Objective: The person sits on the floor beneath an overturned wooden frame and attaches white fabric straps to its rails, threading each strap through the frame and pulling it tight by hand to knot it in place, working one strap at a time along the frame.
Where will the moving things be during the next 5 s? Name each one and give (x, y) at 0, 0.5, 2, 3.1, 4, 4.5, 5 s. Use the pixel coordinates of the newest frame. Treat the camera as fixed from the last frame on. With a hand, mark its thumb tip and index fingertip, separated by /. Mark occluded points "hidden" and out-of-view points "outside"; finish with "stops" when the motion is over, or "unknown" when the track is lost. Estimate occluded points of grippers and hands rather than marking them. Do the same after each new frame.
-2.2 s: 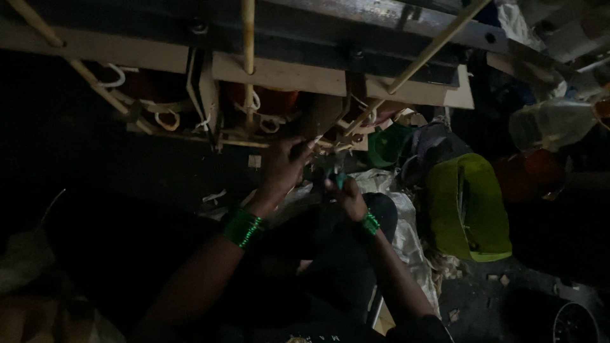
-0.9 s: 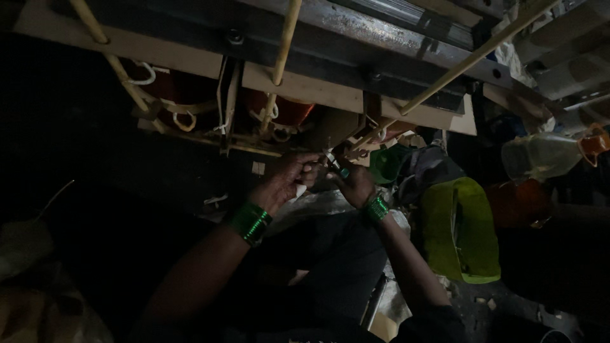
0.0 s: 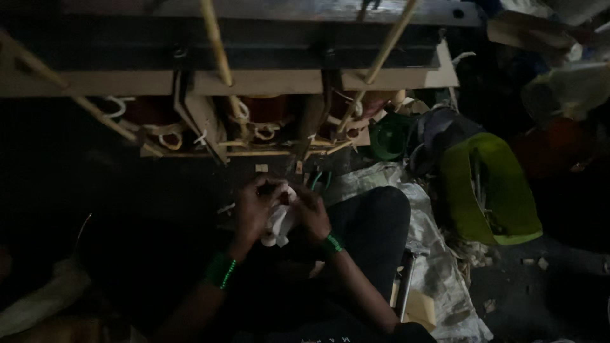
left hand: (285, 184)/(284, 182) (285, 156)/(286, 143) (306, 137)/(296, 128) (293, 143)/(296, 133) (260, 199)/(264, 195) (310, 153)/(302, 152) (307, 137)/(304, 148)
right hand: (292, 194)/(285, 184) (325, 157)/(314, 155) (347, 153)/(336, 146) (320, 148)/(325, 137) (304, 170)/(305, 172) (286, 146)/(285, 142) (292, 146)/(289, 127)

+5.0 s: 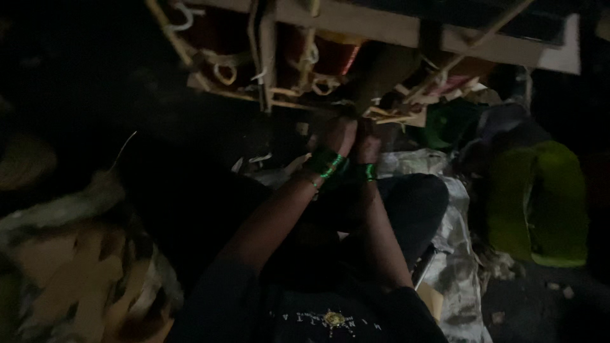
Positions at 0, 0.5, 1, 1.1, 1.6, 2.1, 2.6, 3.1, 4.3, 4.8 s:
roll of white fabric strap: hidden hidden hidden hidden (338, 174) (344, 175) (335, 190) (334, 182) (366, 125) (309, 177)
left hand: (364, 102)/(357, 114) (363, 108)/(357, 119) (365, 111)/(359, 119) (366, 108)/(358, 118) (349, 103)/(351, 86) (380, 96)/(359, 78) (389, 75)/(373, 86) (391, 85)/(365, 96) (366, 140)/(361, 144) (359, 104)/(352, 109)
right hand: (347, 108)/(349, 86) (355, 106)/(359, 81) (355, 110)/(360, 87) (356, 111)/(359, 88) (406, 116)/(405, 110) (390, 111)/(404, 90) (391, 77)/(405, 51) (393, 94)/(408, 83) (364, 116)/(356, 118) (359, 94)/(345, 75)

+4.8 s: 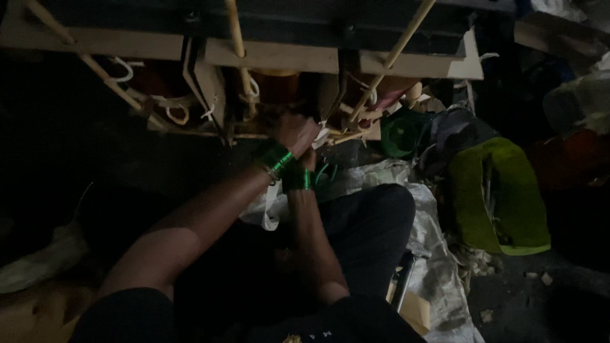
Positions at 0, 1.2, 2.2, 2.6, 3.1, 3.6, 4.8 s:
roll of white fabric strap: (274, 202) (274, 195) (312, 145) (315, 150) (313, 151) (315, 164) (309, 176)
left hand: (311, 127)/(306, 132) (313, 123)/(305, 119) (304, 156)/(317, 134) (314, 147)/(320, 122) (318, 142)/(315, 138) (324, 142)/(311, 158) (319, 149)/(322, 144)
right hand: (310, 118)/(295, 103) (313, 129)/(306, 124) (314, 143)/(319, 117) (309, 142)/(313, 115) (311, 147)/(313, 137) (359, 92)/(391, 78) (311, 168)/(317, 158)

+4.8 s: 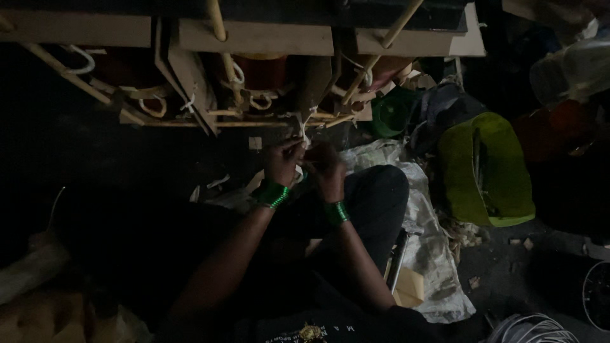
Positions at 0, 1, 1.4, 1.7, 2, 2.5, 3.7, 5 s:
roll of white fabric strap: (300, 162) (300, 130) (302, 129) (304, 133) (304, 133) (306, 135) (315, 153) (307, 141)
left hand: (309, 134)/(311, 128) (305, 121)/(301, 127) (304, 125)/(300, 121) (305, 122)/(308, 120) (310, 128)/(308, 124) (291, 127)/(292, 135) (304, 127)/(307, 125) (302, 132)/(298, 125)
right hand: (302, 154)/(308, 143) (297, 137)/(292, 131) (305, 129)/(300, 115) (304, 132)/(295, 133) (313, 131)/(302, 132) (331, 133)/(321, 139) (325, 139)/(319, 133) (323, 142)/(319, 138)

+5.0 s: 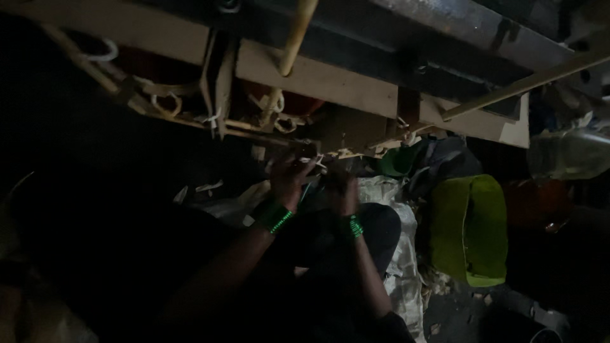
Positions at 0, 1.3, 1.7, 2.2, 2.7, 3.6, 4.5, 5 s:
green-handled cutting pliers: (307, 190) hidden hidden hidden (331, 190) (330, 175) (338, 176) (343, 181)
roll of white fabric strap: (313, 164) (277, 221) (276, 217) (318, 160) (314, 163) (305, 188) (267, 203) (267, 208)
left hand: (312, 155)/(309, 147) (296, 191)/(302, 181) (302, 182)/(309, 170) (322, 158)/(315, 145) (319, 151)/(316, 143) (314, 155)/(316, 160) (260, 191)/(257, 201) (257, 191)/(252, 193)
right hand: (327, 168)/(324, 162) (318, 214)/(311, 201) (309, 205)/(309, 192) (304, 175)/(314, 157) (320, 185)/(318, 171) (313, 173)/(314, 148) (315, 160)/(339, 140) (320, 167)/(335, 145)

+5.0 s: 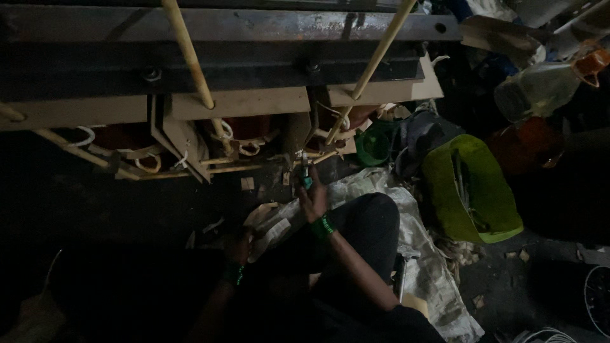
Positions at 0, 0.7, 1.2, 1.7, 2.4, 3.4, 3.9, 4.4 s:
green-handled cutting pliers: (307, 178) (333, 199) (333, 199) hidden hidden hidden hidden hidden
roll of white fabric strap: (272, 232) (313, 198) (363, 254) (327, 246) (321, 173) (324, 165) (324, 173) (322, 167)
left hand: (258, 219)/(255, 222) (317, 186)/(318, 186) (249, 242)/(245, 237) (311, 147)/(313, 122) (313, 205)/(308, 197) (316, 156)/(313, 161) (321, 157)/(322, 165) (319, 159)/(321, 167)
right hand: (301, 178)/(308, 155) (307, 203)/(303, 189) (404, 212)/(398, 208) (331, 145)/(327, 136) (319, 174)/(320, 168) (328, 160)/(335, 151) (336, 174)/(344, 163) (331, 158)/(320, 168)

